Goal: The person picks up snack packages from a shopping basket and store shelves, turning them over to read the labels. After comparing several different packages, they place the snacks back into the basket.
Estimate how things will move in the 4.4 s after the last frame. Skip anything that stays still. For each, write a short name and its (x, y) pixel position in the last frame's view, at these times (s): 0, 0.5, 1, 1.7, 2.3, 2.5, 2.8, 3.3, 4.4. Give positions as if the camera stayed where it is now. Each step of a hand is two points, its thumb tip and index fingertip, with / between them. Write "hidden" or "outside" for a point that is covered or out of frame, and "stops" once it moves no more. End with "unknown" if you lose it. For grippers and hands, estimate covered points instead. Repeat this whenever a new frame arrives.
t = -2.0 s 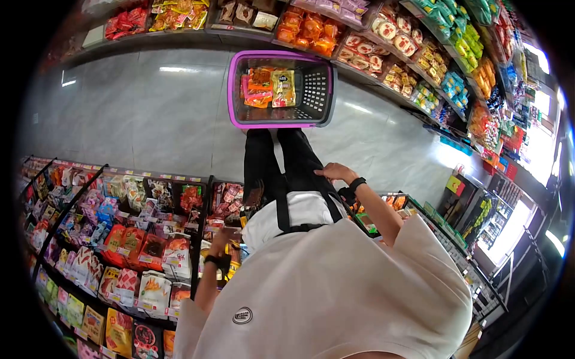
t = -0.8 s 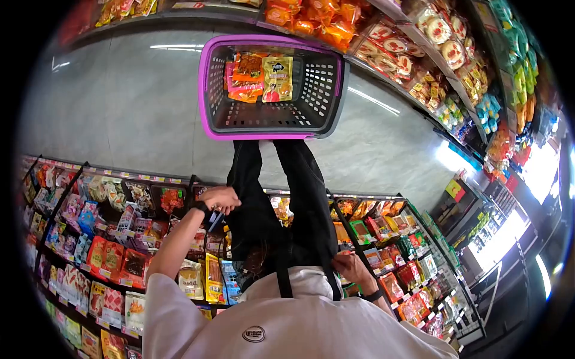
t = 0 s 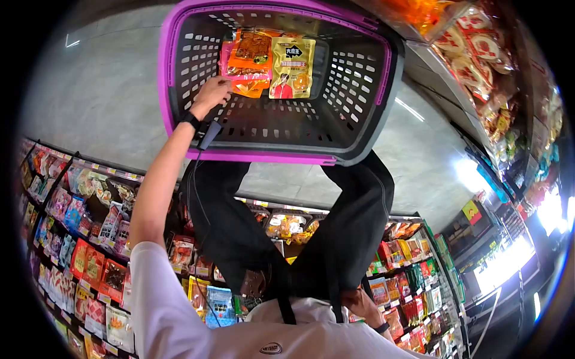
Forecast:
orange snack packet with white top: (251, 50) (253, 49) (247, 54) (228, 68) outside hidden hidden hidden outside
pink snack packet with cartoon girl: (244, 74) (249, 76) (248, 83) (266, 146) hidden hidden hidden hidden outside
left hand: (231, 79)/(231, 82) (242, 59)/(217, 72) (237, 66)/(231, 74) (201, 87)/(198, 87) unknown
right hand: (342, 301)/(343, 300) (350, 281)/(351, 282) (357, 286)/(358, 287) (356, 322)/(359, 321) (407, 358)/(413, 341) unknown

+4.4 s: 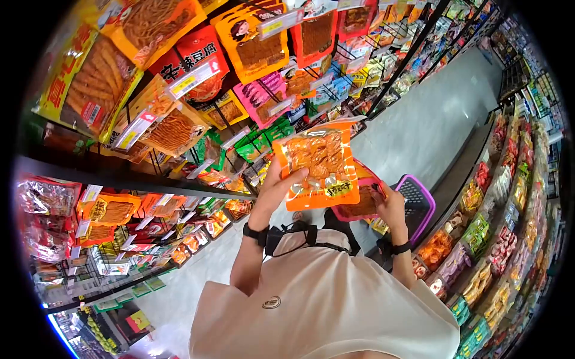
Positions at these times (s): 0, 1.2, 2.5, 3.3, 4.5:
orange snack packet with white top: (319, 166) (351, 135) (317, 111) (317, 113) (303, 87)
pink snack packet with cartoon girl: (358, 199) (390, 221) (401, 194) (398, 186) (400, 150)
yellow and pink snack packet bunch: hidden (386, 207) (398, 178) (394, 178) (399, 129)
left hand: (298, 168)/(291, 148) (337, 111)/(333, 115) (311, 100)/(310, 108) (304, 101)/(306, 105) (331, 128)/(330, 128)
right hand: (374, 190)/(376, 182) (394, 217)/(397, 217) (406, 190)/(409, 190) (402, 190)/(406, 190) (416, 144)/(416, 140)

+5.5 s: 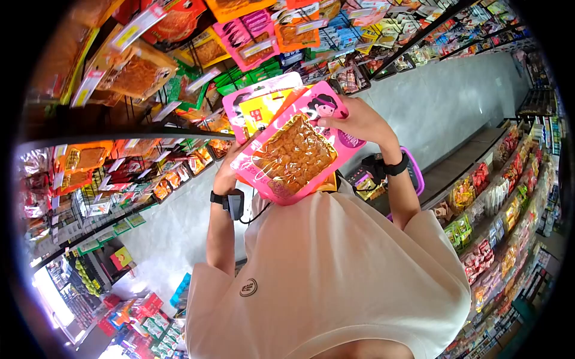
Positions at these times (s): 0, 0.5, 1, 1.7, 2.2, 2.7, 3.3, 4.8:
pink snack packet with cartoon girl: (295, 148) (225, 184) (207, 186) (237, 154) (251, 112) (278, 85) (288, 69) (246, 48)
red-orange snack packet with yellow label: (289, 101) (228, 221) (195, 145) (208, 172) (197, 170) (241, 181) (256, 173) (210, 138)
yellow and pink snack packet bunch: (259, 109) (201, 161) (183, 162) (171, 170) (162, 176) (215, 178) (227, 171) (156, 159)
left hand: (253, 149)/(256, 133) (220, 191)/(221, 170) (200, 192)/(200, 175) (202, 178)/(198, 166) (190, 179)/(185, 171) (234, 186)/(232, 181) (250, 178)/(244, 171) (194, 156)/(187, 145)
right hand: (321, 125)/(323, 107) (268, 143)/(269, 132) (234, 175)/(241, 134) (257, 131)/(259, 109) (272, 94)/(271, 85) (289, 86)/(285, 81) (290, 66)/(291, 63) (255, 103)/(250, 101)

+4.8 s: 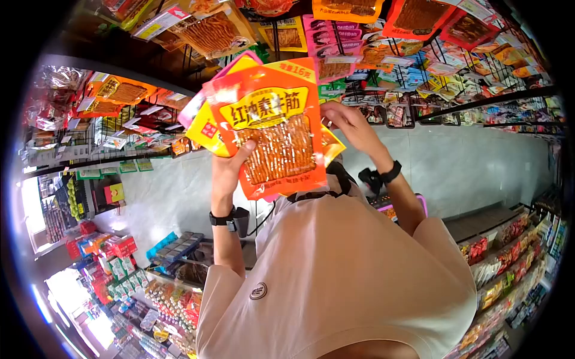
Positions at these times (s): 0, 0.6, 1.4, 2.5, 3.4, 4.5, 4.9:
red-orange snack packet with yellow label: (271, 130) (283, 151) (301, 144) (325, 112) (316, 154) (451, 162) (469, 154)
yellow and pink snack packet bunch: (207, 127) (233, 147) (246, 135) (261, 138) (242, 154) (364, 140) (403, 140)
left hand: (249, 142)/(244, 127) (250, 158)/(254, 145) (266, 153)/(271, 143) (269, 144)/(273, 136) (228, 154)/(230, 146) (351, 132)/(353, 120) (396, 133)/(394, 122)
right hand: (327, 115)/(321, 110) (304, 147)/(312, 123) (326, 139)/(333, 116) (354, 115)/(353, 99) (325, 155)/(326, 134) (458, 177)/(463, 168) (479, 162)/(483, 152)

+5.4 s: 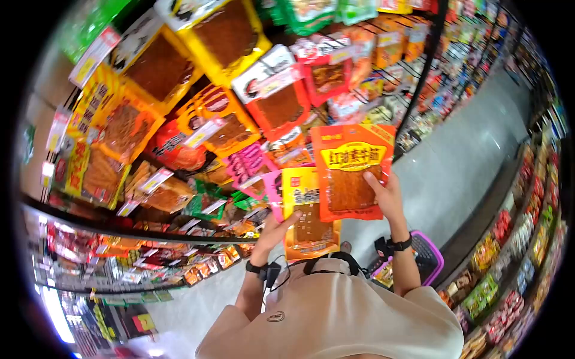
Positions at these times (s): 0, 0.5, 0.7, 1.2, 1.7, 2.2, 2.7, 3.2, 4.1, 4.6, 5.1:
red-orange snack packet with yellow label: (352, 172) (316, 171) (312, 166) (298, 156) (288, 115) (285, 111) (328, 148) (352, 163) (335, 249) (308, 268) (301, 258)
yellow and pink snack packet bunch: (307, 215) (281, 206) (282, 205) (275, 200) (288, 188) (303, 191) (309, 186) (332, 194) (293, 269) (275, 293) (269, 290)
left hand: (298, 213)/(298, 204) (284, 202)/(284, 189) (283, 200)/(283, 189) (276, 191)/(278, 180) (278, 188)/(277, 181) (292, 193)/(287, 188) (303, 173)/(299, 167) (326, 179)/(322, 172) (286, 272)/(285, 263) (270, 295)/(270, 289) (262, 293)/(259, 287)
right hand: (367, 172)/(367, 163) (329, 165)/(329, 156) (324, 161)/(325, 150) (312, 146)/(313, 141) (304, 103)/(303, 101) (302, 102)/(298, 100) (337, 135)/(334, 130) (358, 154)/(352, 151) (348, 239)/(345, 231) (318, 262)/(318, 255) (312, 252)/(310, 249)

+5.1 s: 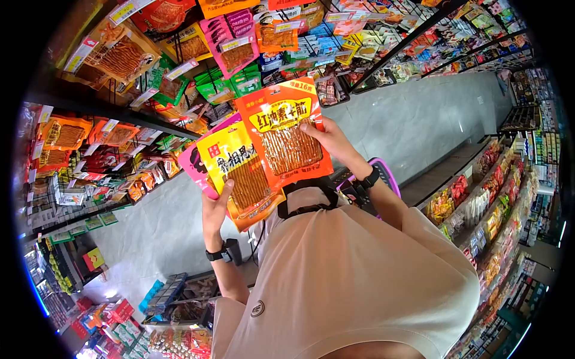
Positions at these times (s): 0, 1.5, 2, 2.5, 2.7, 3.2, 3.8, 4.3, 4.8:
red-orange snack packet with yellow label: (286, 133) (283, 135) (274, 150) (265, 151) (258, 138) (222, 139) (105, 186) (71, 184) (50, 174)
yellow and pink snack packet bunch: (239, 175) (246, 168) (236, 183) (235, 192) (236, 185) (215, 199) (146, 266) (122, 268) (89, 235)
left hand: (229, 178)/(225, 171) (256, 161)/(256, 153) (244, 176)/(246, 170) (239, 182)/(240, 175) (236, 179)/(235, 172) (206, 205)/(203, 200) (143, 274)/(141, 269) (119, 276)/(120, 274) (86, 242)/(87, 241)
right hand: (303, 125)/(298, 124) (301, 133)/(292, 121) (290, 149)/(283, 134) (284, 143)/(276, 130) (278, 128)/(270, 119) (234, 125)/(228, 121) (105, 178)/(106, 168) (69, 175)/(72, 170) (49, 164)/(52, 159)

